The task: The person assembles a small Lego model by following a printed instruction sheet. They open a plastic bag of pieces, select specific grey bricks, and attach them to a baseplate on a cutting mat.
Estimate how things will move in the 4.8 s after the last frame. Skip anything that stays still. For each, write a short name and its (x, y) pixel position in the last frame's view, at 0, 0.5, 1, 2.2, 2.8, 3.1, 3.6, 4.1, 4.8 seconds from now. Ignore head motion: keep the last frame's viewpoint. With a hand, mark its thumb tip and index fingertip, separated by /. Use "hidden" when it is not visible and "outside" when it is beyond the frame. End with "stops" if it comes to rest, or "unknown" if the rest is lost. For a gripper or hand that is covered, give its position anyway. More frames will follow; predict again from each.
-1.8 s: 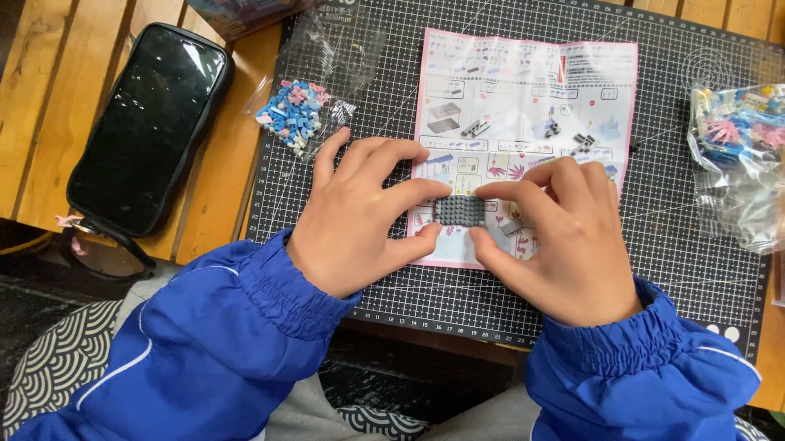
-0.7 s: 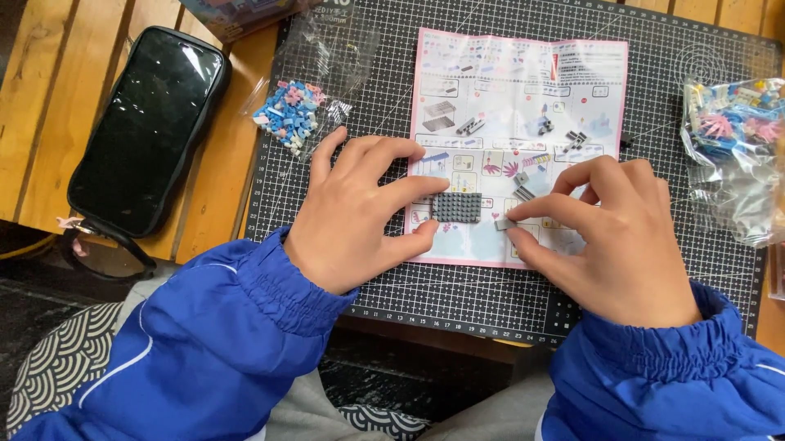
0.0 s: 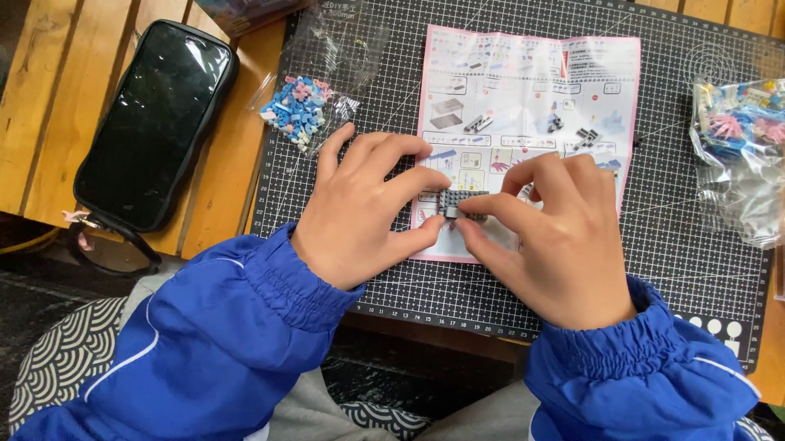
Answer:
light grey flat tile: (530, 192) (530, 192) (530, 192) (530, 192) (530, 192) (530, 192) (530, 192) (530, 192) (511, 202)
right hand: (462, 216)/(469, 206) (459, 216)/(469, 207) (456, 220)/(461, 207) (456, 223)/(458, 209) (456, 233)/(458, 224) (464, 236)/(459, 208) (602, 154)/(599, 133) (530, 209)/(544, 187) (525, 206)/(522, 188)

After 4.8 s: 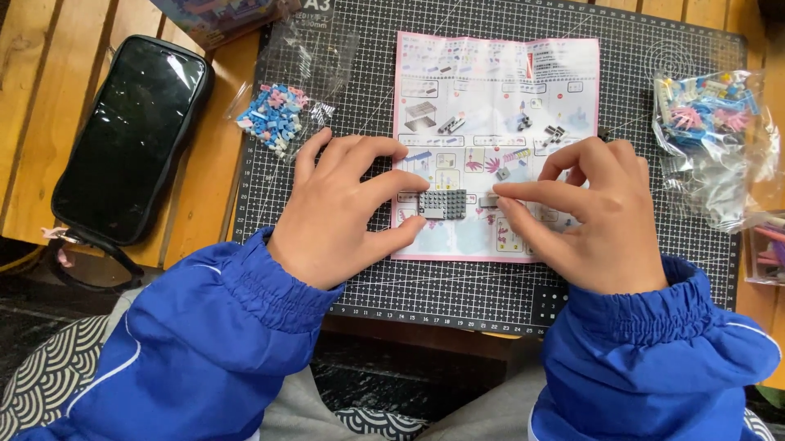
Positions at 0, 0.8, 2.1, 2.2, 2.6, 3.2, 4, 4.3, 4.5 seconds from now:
light grey flat tile: (489, 201) (450, 215) (448, 216) (449, 217) (452, 220) (451, 223) (451, 218) (448, 219) (460, 209)
right hand: (503, 204)/(499, 187) (462, 215)/(468, 211) (456, 218)/(459, 211) (457, 218)/(458, 212) (454, 220)/(461, 204) (450, 225)/(457, 188) (449, 222)/(458, 211) (453, 219)/(461, 216) (468, 204)/(472, 198)

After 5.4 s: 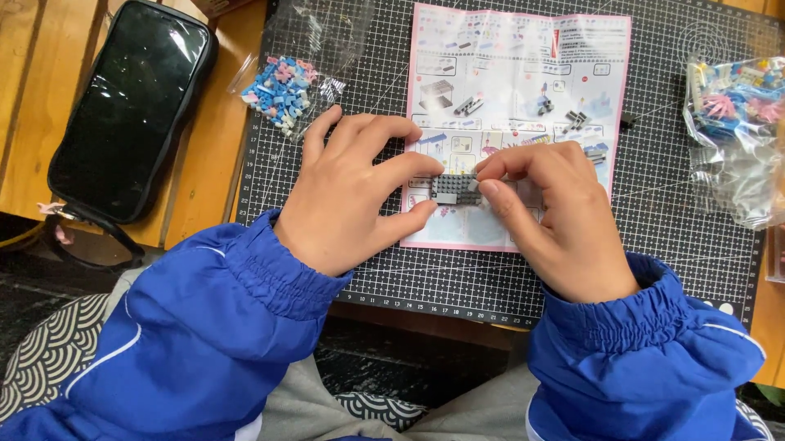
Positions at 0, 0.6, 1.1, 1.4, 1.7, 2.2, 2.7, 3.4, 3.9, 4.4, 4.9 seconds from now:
light grey flat tile: (478, 183) (465, 194) (460, 197) (460, 198) (461, 198) (461, 198) hidden hidden hidden hidden hidden
left hand: (431, 204)/(431, 177) (431, 203)/(430, 176) (432, 201)/(430, 174) (432, 202)/(430, 174) (433, 202)/(431, 174) (436, 209)/(435, 174) (464, 202)/(465, 178) (467, 204)/(467, 177) (467, 206)/(463, 181) (466, 205)/(466, 182) (449, 213)/(456, 166)
right hand: (489, 187)/(483, 179) (476, 192)/(479, 186) (471, 192)/(477, 185) (469, 194)/(474, 184) (469, 195)/(475, 179) (470, 197)/(473, 175) (474, 193)/(496, 178) (484, 211)/(492, 178) (482, 208)/(489, 186) (469, 197)/(490, 193) (475, 201)/(499, 190)

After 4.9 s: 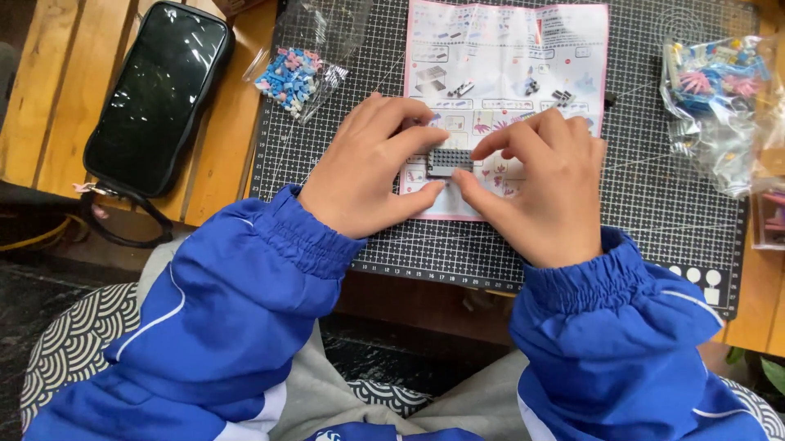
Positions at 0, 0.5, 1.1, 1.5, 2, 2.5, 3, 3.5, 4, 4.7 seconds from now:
dark grey studded baseplate: (450, 162) (459, 166) (465, 176) (458, 181) (462, 175) (465, 172) (459, 151) (441, 162) stops
light grey flat tile: hidden (469, 176) hidden hidden hidden hidden (469, 167) hidden hidden (447, 169)
left hand: (437, 183)/(441, 139) (441, 179)/(441, 151) (462, 181)/(454, 166) (457, 184)/(453, 173) (447, 177)/(453, 163) (449, 172)/(448, 159) (439, 164)/(440, 167) (434, 173)/(440, 164) (432, 180)/(445, 168) (429, 174)/(431, 166)
right hand: (460, 172)/(482, 161) (477, 183)/(483, 143) (474, 177)/(490, 158) (465, 184)/(477, 173) (458, 178)/(479, 163) (459, 167)/(477, 159) (471, 176)/(490, 127) (457, 180)/(462, 145) (453, 179)/(458, 141) (575, 86)/(571, 79)

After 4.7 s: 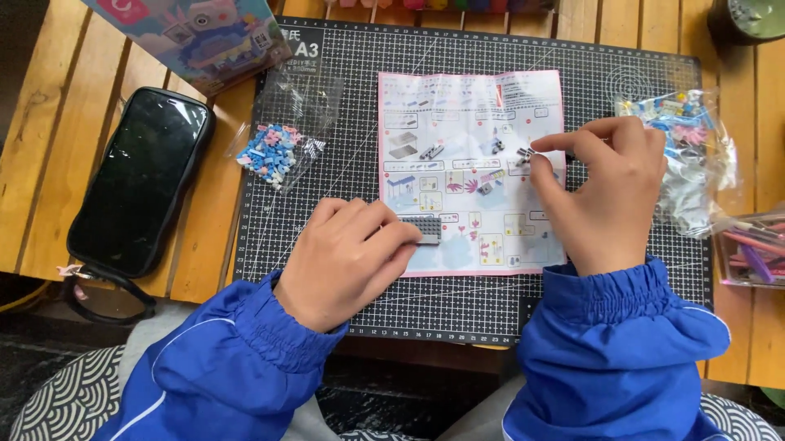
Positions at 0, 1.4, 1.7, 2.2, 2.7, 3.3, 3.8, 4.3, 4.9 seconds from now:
dark grey studded baseplate: (421, 229) (433, 169) (448, 176) (439, 185) (451, 194) (465, 174) stops
light grey flat tile: hidden hidden (429, 187) (422, 197) (435, 208) (447, 184) (445, 186) stops
light grey flat tile: (429, 239) hidden (456, 193) (450, 202) (460, 209) (472, 190) (470, 192) (464, 189) (462, 190)
tiny light grey piece: (530, 152) (503, 161) (499, 176) (489, 201) (474, 201) (485, 185) (481, 189) (476, 187) (472, 188)
left hand: (412, 244)/(413, 237) (424, 195)/(427, 144) (444, 193)/(438, 145) (438, 205)/(427, 154) (450, 217)/(444, 166) (465, 198)/(452, 136) (461, 199)/(448, 137) (455, 196)/(440, 129) (459, 201)/(445, 137)
right hand: (544, 152)/(539, 145) (510, 165)/(516, 164) (500, 183)/(497, 170) (499, 199)/(482, 193) (484, 203)/(479, 194) (493, 180)/(492, 180) (486, 182)/(492, 177) (484, 182)/(483, 181) (481, 184)/(483, 183)

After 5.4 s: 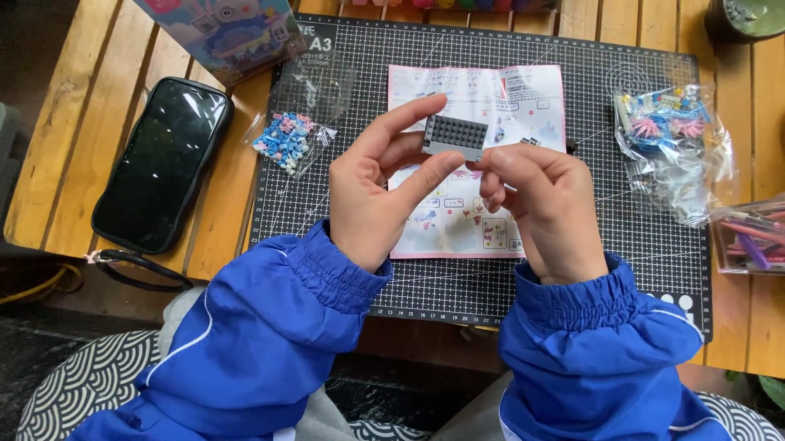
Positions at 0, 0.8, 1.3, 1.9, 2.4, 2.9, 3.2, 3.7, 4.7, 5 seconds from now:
dark grey studded baseplate: (455, 137) (470, 152) (470, 164) (512, 143) (575, 120) (597, 111) (590, 113) (502, 154) (489, 163) (487, 165)
light grey flat tile: (439, 148) (456, 161) hidden hidden hidden hidden hidden (488, 159) (474, 172) (473, 173)
light grey flat tile: (465, 153) (479, 167) hidden hidden hidden hidden hidden hidden hidden hidden
tiny light grey piece: (477, 157) (492, 171) hidden hidden hidden hidden hidden hidden hidden hidden
tiny grey piece: hidden hidden hidden hidden hidden hidden hidden (454, 140) (463, 164) (465, 165)
left hand: (458, 161)/(439, 99) (469, 175)/(457, 121) (469, 185)/(469, 124) (478, 187)/(472, 100) (445, 160)/(453, 118) (494, 131)/(488, 126) (492, 130)/(492, 127) (453, 145)/(460, 133) (464, 168)/(465, 150) (461, 169)/(460, 152)
right hand: (494, 154)/(483, 177) (513, 165)/(493, 186) (492, 178)/(499, 205) (510, 161)/(508, 184) (567, 136)/(562, 157) (594, 126)/(570, 134) (588, 128)/(562, 132) (506, 169)/(493, 180) (487, 176)/(475, 186) (485, 177)/(475, 185)

